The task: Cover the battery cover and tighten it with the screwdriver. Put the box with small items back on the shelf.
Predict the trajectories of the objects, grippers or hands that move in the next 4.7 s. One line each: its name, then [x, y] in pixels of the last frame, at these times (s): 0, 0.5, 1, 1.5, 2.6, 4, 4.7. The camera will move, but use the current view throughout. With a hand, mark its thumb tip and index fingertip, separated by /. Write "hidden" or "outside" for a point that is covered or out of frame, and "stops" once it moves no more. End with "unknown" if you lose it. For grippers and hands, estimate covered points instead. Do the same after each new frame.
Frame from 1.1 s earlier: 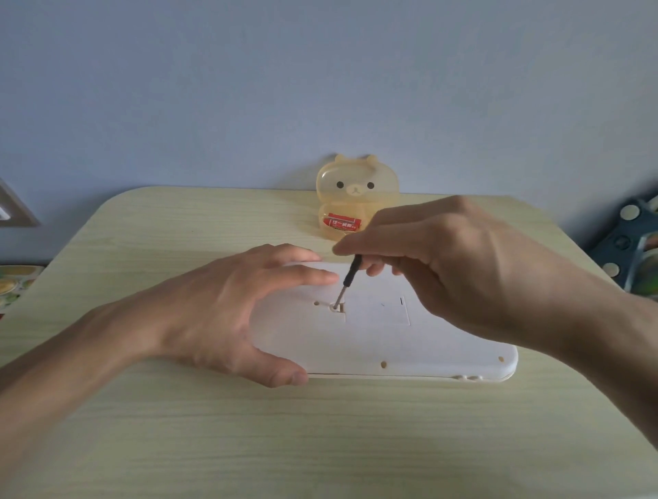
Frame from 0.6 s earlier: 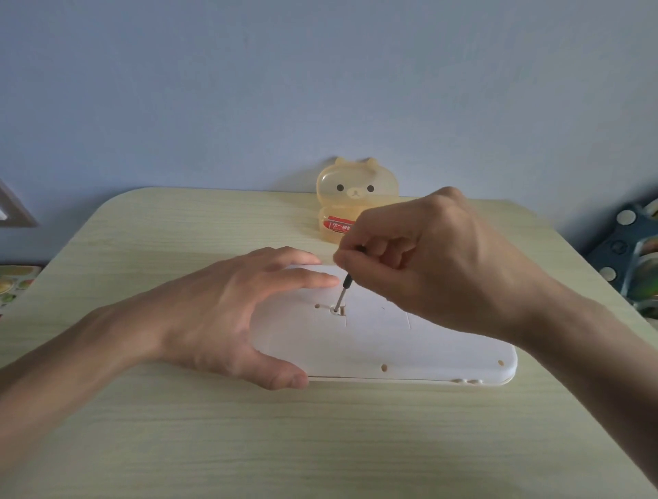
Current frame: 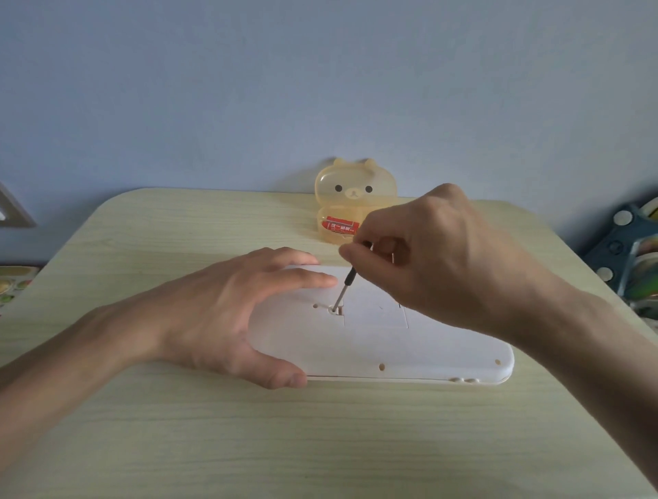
small black-handled screwdriver: [351, 276] [349, 281] [355, 287] [467, 249] [458, 268] [460, 269] [457, 138]
translucent yellow bear-face box: [353, 211] [353, 211] [353, 211] [353, 211] [358, 214] [363, 221] [359, 86]
left hand: [305, 394]/[342, 274] [304, 393]/[343, 278] [304, 390]/[342, 276] [294, 399]/[342, 282] [317, 192]/[315, 182] [355, 239]/[344, 196] [350, 147]/[335, 94]
right hand: [353, 241]/[368, 269] [337, 247]/[374, 273] [348, 254]/[399, 292] [488, 244]/[482, 250] [385, 202]/[388, 198] [451, 268]/[449, 244] [470, 126]/[476, 129]

